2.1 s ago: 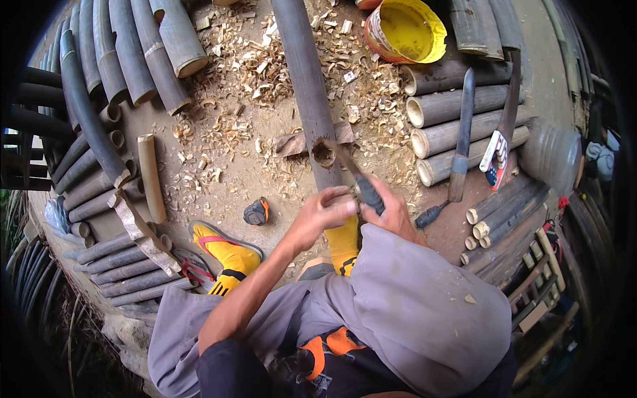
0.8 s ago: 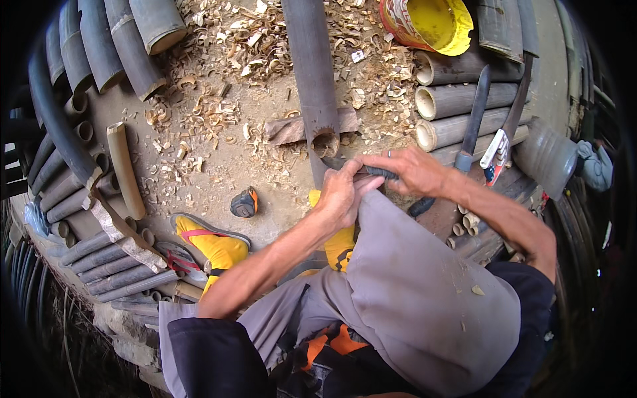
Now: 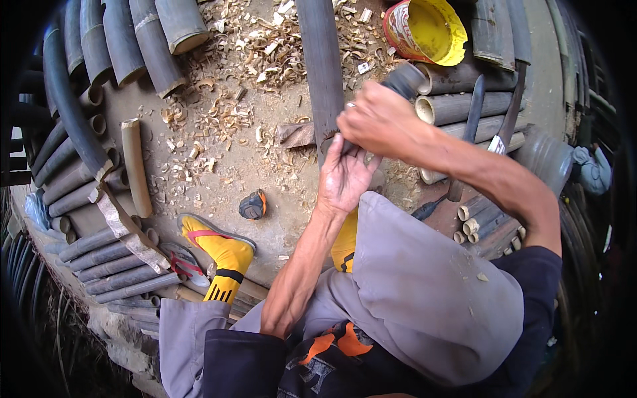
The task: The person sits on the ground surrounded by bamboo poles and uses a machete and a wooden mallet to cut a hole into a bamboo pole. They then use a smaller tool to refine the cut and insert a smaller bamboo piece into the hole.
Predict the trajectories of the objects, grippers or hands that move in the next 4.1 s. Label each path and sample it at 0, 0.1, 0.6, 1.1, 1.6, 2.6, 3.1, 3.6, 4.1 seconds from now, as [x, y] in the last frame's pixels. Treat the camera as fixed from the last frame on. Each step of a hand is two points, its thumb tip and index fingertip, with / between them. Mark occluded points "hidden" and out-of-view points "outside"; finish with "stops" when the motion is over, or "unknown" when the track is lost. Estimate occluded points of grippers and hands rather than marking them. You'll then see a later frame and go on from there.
curved knife with black-wrapped handle: [373, 104] [362, 100] [337, 139] [284, 172] [284, 185] [299, 132] [284, 149] [324, 210] [329, 106]
left hand: [338, 134]/[355, 122] [332, 135]/[358, 125] [313, 197]/[299, 168] [243, 201]/[240, 181] [265, 214]/[262, 190] [246, 144]/[248, 136] [245, 168]/[248, 155] [326, 231]/[315, 217] [269, 104]/[274, 100]
right hand: [368, 127]/[366, 120] [364, 120]/[367, 116] [347, 182]/[343, 138] [279, 200]/[277, 169] [290, 193]/[281, 181] [290, 150]/[282, 134] [284, 169]/[278, 150] [326, 211]/[327, 207] [304, 130]/[311, 115]

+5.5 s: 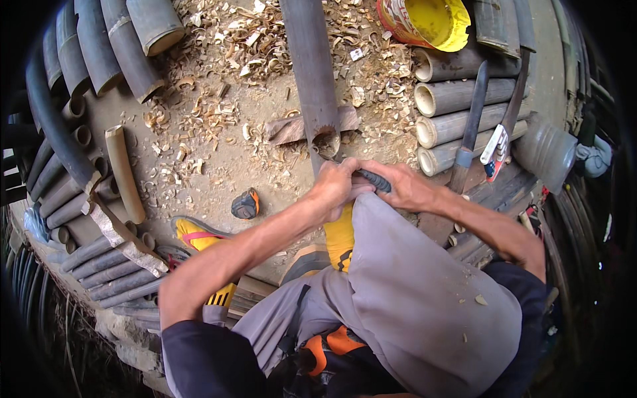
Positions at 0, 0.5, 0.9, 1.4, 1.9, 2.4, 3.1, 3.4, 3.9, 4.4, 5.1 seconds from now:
curved knife with black-wrapped handle: [358, 173] [368, 155] [359, 86] [421, 156] [446, 115] [458, 154] stops
short pale bamboo tube: [122, 175] [122, 175] [122, 175] [122, 175] [136, 166] [271, 186] [301, 169] [305, 173] [313, 154] [338, 134] [335, 181]
left hand: [356, 158]/[369, 170] [368, 151]/[374, 156] [328, 130]/[348, 116] [167, 158]/[147, 147] [149, 153]/[135, 149] [260, 181]/[263, 141] [277, 129]/[271, 106] [264, 141]/[259, 111] [300, 146]/[276, 96] [367, 201]/[352, 136] [361, 193]/[344, 174]
right hand: [379, 192]/[359, 161] [381, 171]/[374, 148] [352, 111]/[351, 100] [407, 167]/[414, 151] [436, 121]/[454, 112] [313, 224]/[304, 181] [331, 217]/[344, 172] [342, 222]/[334, 187] [343, 204]/[346, 160] [327, 150]/[333, 127] [302, 197]/[314, 175]

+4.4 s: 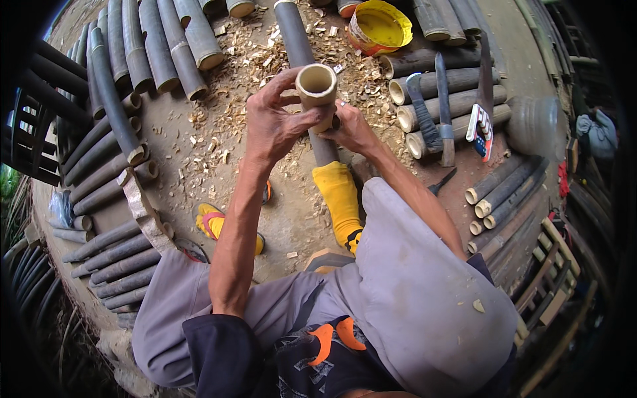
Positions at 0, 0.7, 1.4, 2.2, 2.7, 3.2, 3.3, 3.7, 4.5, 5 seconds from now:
curved knife with black-wrapped handle: [423, 112] [423, 112] [423, 79] [421, 44] [393, 89] [377, 108] [370, 116] [357, 142] [329, 156] [350, 123]
short pale bamboo tube: [317, 98] [310, 105] [329, 106] [329, 106] [331, 136] [232, 113] [238, 104] [221, 114] stops
left hand: [330, 109]/[313, 73] [331, 118]/[318, 107] [307, 126]/[297, 103] [270, 117]/[271, 106] [341, 111]/[347, 100] [213, 66]/[210, 61] [244, 77]/[215, 69] [348, 135]/[362, 137] [331, 149]/[339, 158] [345, 126]/[357, 126]
right hand: [322, 133]/[323, 113] [284, 97]/[292, 93] [366, 54]/[368, 34] [417, 38]/[417, 39] [386, 101]/[384, 91] [375, 131]/[376, 111] [372, 140]/[371, 112] [380, 153]/[354, 134] [343, 182]/[332, 154] [378, 131]/[350, 128]

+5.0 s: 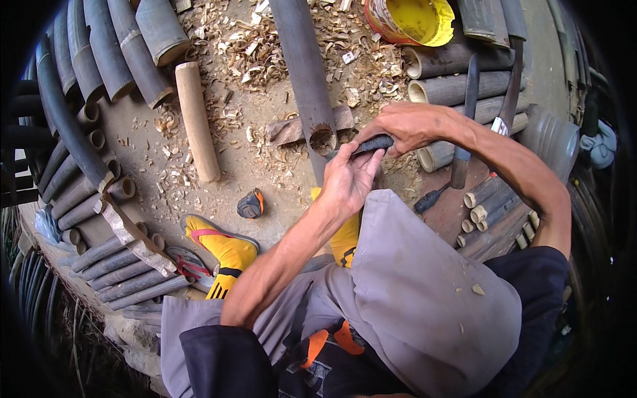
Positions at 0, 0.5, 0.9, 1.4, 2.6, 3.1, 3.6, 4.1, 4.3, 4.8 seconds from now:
curved knife with black-wrapped handle: [362, 147] [329, 175] [303, 119] [261, 159] [434, 111] [446, 107] [449, 125] stops
short pale bamboo tube: [196, 122] [196, 122] [196, 122] [196, 122] [196, 122] [205, 118] [276, 103] [318, 126] [348, 162] [339, 240]
left hand: [352, 140]/[366, 138] [332, 160]/[338, 170] [310, 193]/[294, 164] [234, 177]/[231, 160] [310, 170]/[290, 143] [220, 133]/[215, 127] [308, 129]/[284, 101] [332, 156]/[316, 100] [358, 186]/[353, 141] [348, 187]/[342, 154]
right hand: [392, 153]/[358, 142] [337, 198]/[334, 176] [322, 170]/[323, 119] [269, 174]/[256, 152] [420, 131]/[437, 108] [439, 122]/[454, 105] [327, 180]/[325, 134] [325, 151]/[326, 121] [324, 148]/[322, 125] [293, 214]/[285, 177]

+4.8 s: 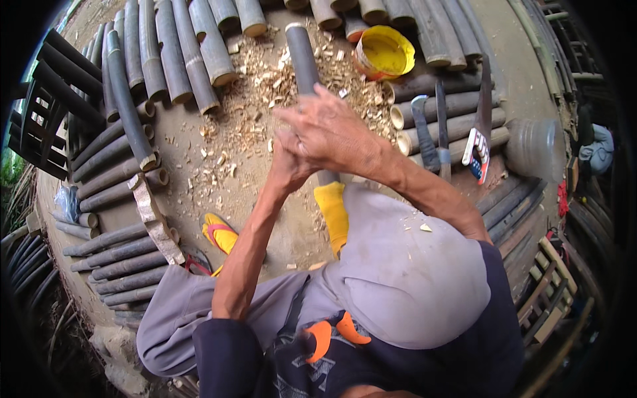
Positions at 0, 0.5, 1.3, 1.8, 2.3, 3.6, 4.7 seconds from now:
short pale bamboo tube: [311, 139] [301, 147] [304, 153] [317, 149] [328, 144] [358, 140] [197, 153]
long slim dark bamboo pole: [192, 54] [192, 54] [192, 54] [192, 54] [192, 54] [192, 54] [191, 67]
left hand: [332, 158]/[326, 135] [296, 155]/[291, 130] [290, 166]/[288, 145] [338, 165]/[327, 131] [355, 163]/[344, 154] [375, 151]/[361, 126] [205, 89]/[204, 95]
right hand: [287, 135]/[285, 117] [284, 140]/[288, 121] [292, 130]/[294, 103] [330, 136]/[316, 128] [315, 145]/[319, 151] [366, 118]/[352, 93] [387, 193]/[387, 174]

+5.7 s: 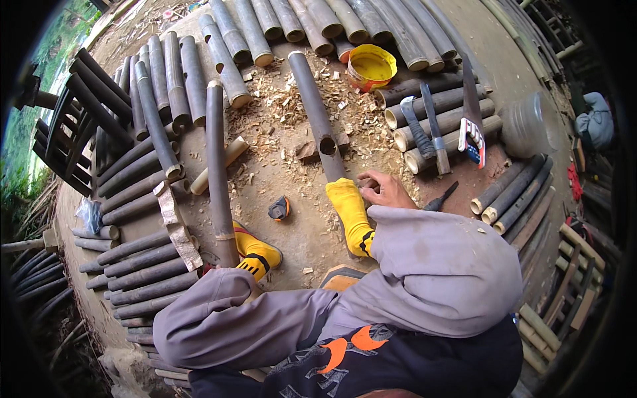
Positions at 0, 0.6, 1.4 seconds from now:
long slim dark bamboo pole: [217, 174] [231, 173] [231, 173]
black and orange tape measure: [280, 208] [280, 208] [321, 182]
left hand: [232, 277]/[226, 270] [236, 248]/[224, 238] [341, 198]/[336, 170]
right hand: [363, 191]/[361, 178] [371, 188]/[368, 174] [388, 183]/[382, 175]

